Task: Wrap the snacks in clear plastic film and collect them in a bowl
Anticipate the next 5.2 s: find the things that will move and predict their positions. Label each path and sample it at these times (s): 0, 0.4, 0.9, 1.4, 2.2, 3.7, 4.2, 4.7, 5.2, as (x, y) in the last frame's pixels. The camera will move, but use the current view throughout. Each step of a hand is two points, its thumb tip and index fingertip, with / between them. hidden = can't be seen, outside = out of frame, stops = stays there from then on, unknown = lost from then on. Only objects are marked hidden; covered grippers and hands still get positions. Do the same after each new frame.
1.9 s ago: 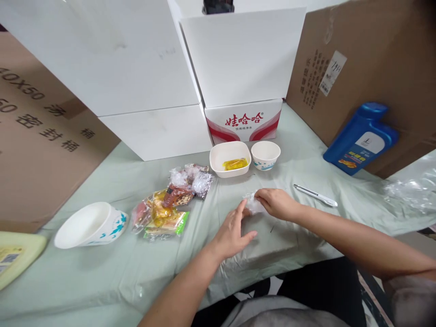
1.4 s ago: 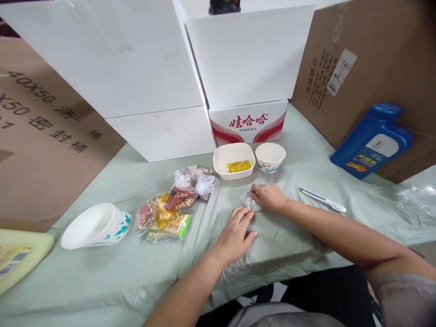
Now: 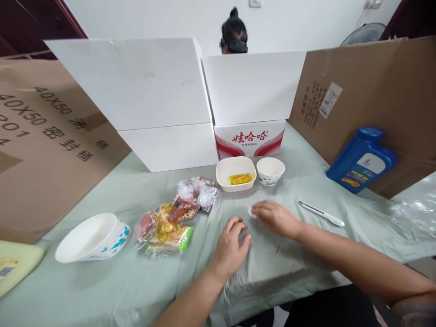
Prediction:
dark brown snack bar: (208, 199) (208, 199) (208, 199) (215, 211) (260, 226) (266, 224) (256, 224) (259, 227) (252, 226)
clear plastic film: (206, 196) (206, 196) (206, 196) (213, 207) (262, 224) (263, 220) (247, 220) (264, 218) (261, 217)
white utility knife: (322, 213) (322, 213) hidden hidden (308, 214) hidden (317, 220) stops
left hand: (245, 234)/(247, 230) (246, 236)/(249, 231) (249, 240)/(251, 236) (252, 243)/(257, 243) (249, 237)/(256, 231) (236, 225)/(234, 226) (248, 241)/(252, 242) (244, 232)/(251, 225) (244, 235)/(244, 229)
right hand: (260, 212)/(250, 210) (264, 171)/(263, 170) (233, 171)/(232, 170) (223, 204)/(223, 204) (308, 214)/(302, 210) (294, 203)/(292, 201) (269, 246)/(260, 237) (272, 192)/(267, 192) (260, 237)/(252, 221)

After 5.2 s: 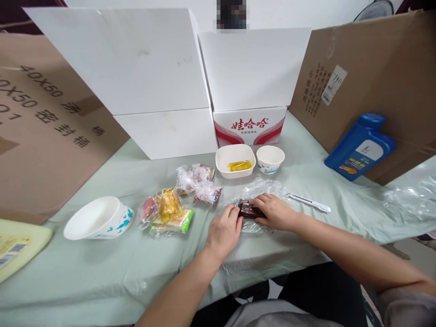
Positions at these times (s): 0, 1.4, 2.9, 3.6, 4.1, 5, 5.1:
dark brown snack bar: (251, 210) (229, 153) stops
clear plastic film: (259, 202) (267, 213) (261, 218) (256, 217) (258, 217) (263, 215) (264, 215)
left hand: (242, 218)/(243, 213) (252, 231)/(244, 213) (228, 216)/(227, 211) (222, 215)/(222, 205) (220, 211)/(222, 209) (235, 216)/(235, 215) (244, 228)/(245, 228)
right hand: (258, 220)/(250, 206) (234, 148)/(231, 146) (292, 207)/(288, 202) (290, 202)/(286, 196) (293, 201)/(289, 196) stops

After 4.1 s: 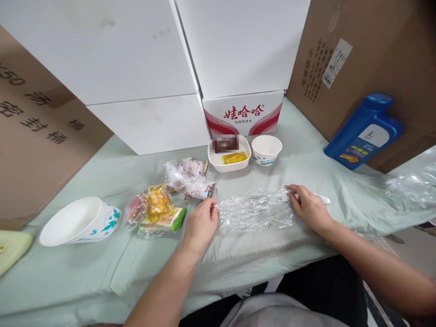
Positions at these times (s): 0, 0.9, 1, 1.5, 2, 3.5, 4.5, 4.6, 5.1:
clear plastic film: (254, 212) (259, 210) (260, 210) (260, 214) (258, 215) (262, 217) (274, 223) (270, 223) (277, 227)
left hand: (214, 208)/(216, 205) (228, 212)/(228, 212) (239, 225)/(240, 224) (237, 229)/(246, 216) (239, 236)/(246, 210) (216, 201)/(215, 200) (264, 206)/(266, 202) (273, 199)/(274, 192) (292, 209)/(290, 211)
right hand: (291, 194)/(287, 188) (291, 197)/(289, 190) (291, 196)/(289, 190) (286, 208)/(281, 199) (287, 249)/(280, 204) (299, 192)/(295, 192) (306, 233)/(297, 227) (306, 226)/(297, 220) (304, 216)/(297, 209)

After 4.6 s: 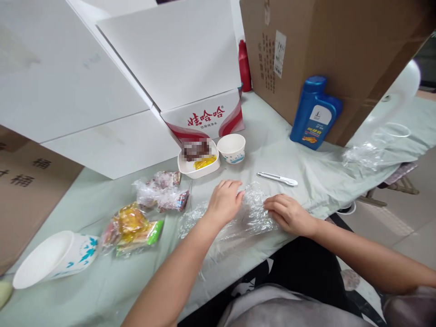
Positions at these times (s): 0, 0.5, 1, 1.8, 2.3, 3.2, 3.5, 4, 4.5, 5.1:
clear plastic film: (238, 217) (243, 219) (243, 225) (232, 224) (231, 221) (225, 212) (226, 212) (258, 220) (245, 209) (241, 211)
left hand: (240, 194)/(241, 187) (250, 201)/(251, 202) (262, 197)/(264, 197) (217, 199)/(218, 199) (194, 252)/(196, 242) (185, 225)/(184, 216) (231, 238)/(220, 211) (251, 242)/(249, 219) (244, 245)/(252, 229) (238, 233)/(232, 217)
right hand: (270, 213)/(263, 209) (271, 203)/(265, 198) (274, 229)/(269, 198) (265, 219)/(260, 204) (274, 227)/(266, 207) (256, 190)/(256, 184) (245, 235)/(236, 204) (300, 231)/(289, 231) (236, 192)/(234, 191) (233, 196)/(230, 189)

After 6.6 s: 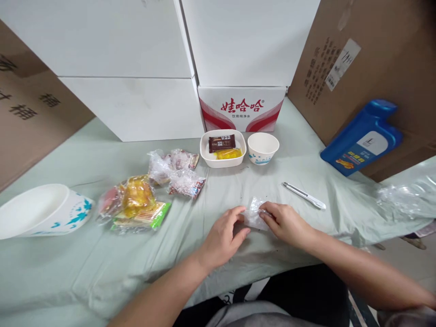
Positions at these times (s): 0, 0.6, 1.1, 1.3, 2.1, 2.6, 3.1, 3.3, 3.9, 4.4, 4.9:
reddish-brown patterned snack packet: (188, 184) (188, 184) (188, 184) (188, 184) (188, 184) (188, 184) (225, 193) (249, 198) (250, 198) (249, 198) (236, 205)
clear plastic film: (186, 181) (186, 181) (186, 181) (186, 181) (186, 181) (186, 181) (213, 187) (238, 189) (247, 193) (245, 194) (233, 202)
white utility knife: (305, 195) (305, 195) (305, 195) (305, 195) (305, 195) (305, 195) (305, 195) (305, 195) (300, 191) (272, 194) (331, 205)
left hand: (244, 228)/(247, 211) (243, 230)/(251, 211) (244, 228)/(256, 220) (245, 229)/(256, 222) (244, 232)/(249, 231) (241, 232)/(247, 230) (225, 219)/(230, 217) (232, 213)/(230, 214) (245, 227)/(254, 208) (239, 222)/(247, 211) (228, 211)/(230, 209)
right hand: (262, 216)/(260, 218) (263, 209)/(264, 211) (265, 202)/(267, 197) (256, 226)/(253, 201) (259, 142)/(256, 139) (217, 156)/(218, 154) (237, 197)/(222, 185) (264, 205)/(248, 192) (294, 191)/(293, 185) (277, 195)/(267, 193) (244, 217)/(238, 191)

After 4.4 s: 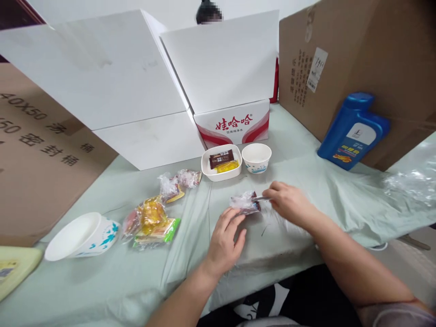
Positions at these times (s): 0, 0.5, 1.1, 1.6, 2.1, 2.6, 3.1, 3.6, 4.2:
reddish-brown patterned snack packet: (247, 204) (236, 213) (251, 206) (251, 206) (251, 206) (248, 207) (245, 175) (208, 158) (214, 158)
clear plastic film: (243, 201) (234, 210) (245, 209) (246, 224) (254, 238) (254, 236) (252, 232) stops
white utility knife: (266, 198) (305, 200) (305, 200) (305, 200) (305, 200) (305, 200) hidden hidden hidden
left hand: (241, 229)/(246, 217) (230, 220)/(232, 217) (222, 214)/(215, 200) (229, 256)/(234, 255) (230, 222)/(222, 203) (253, 253)/(251, 227) (250, 261)/(252, 228) (252, 262)/(251, 228) (234, 270)/(240, 229)
right hand: (275, 199)/(265, 198) (244, 223)/(234, 199) (277, 183)/(274, 173) (283, 245)/(278, 247) (272, 197)/(269, 179) (255, 210)/(245, 193) (248, 172)/(243, 174) (218, 167)/(214, 161) (291, 233)/(277, 209)

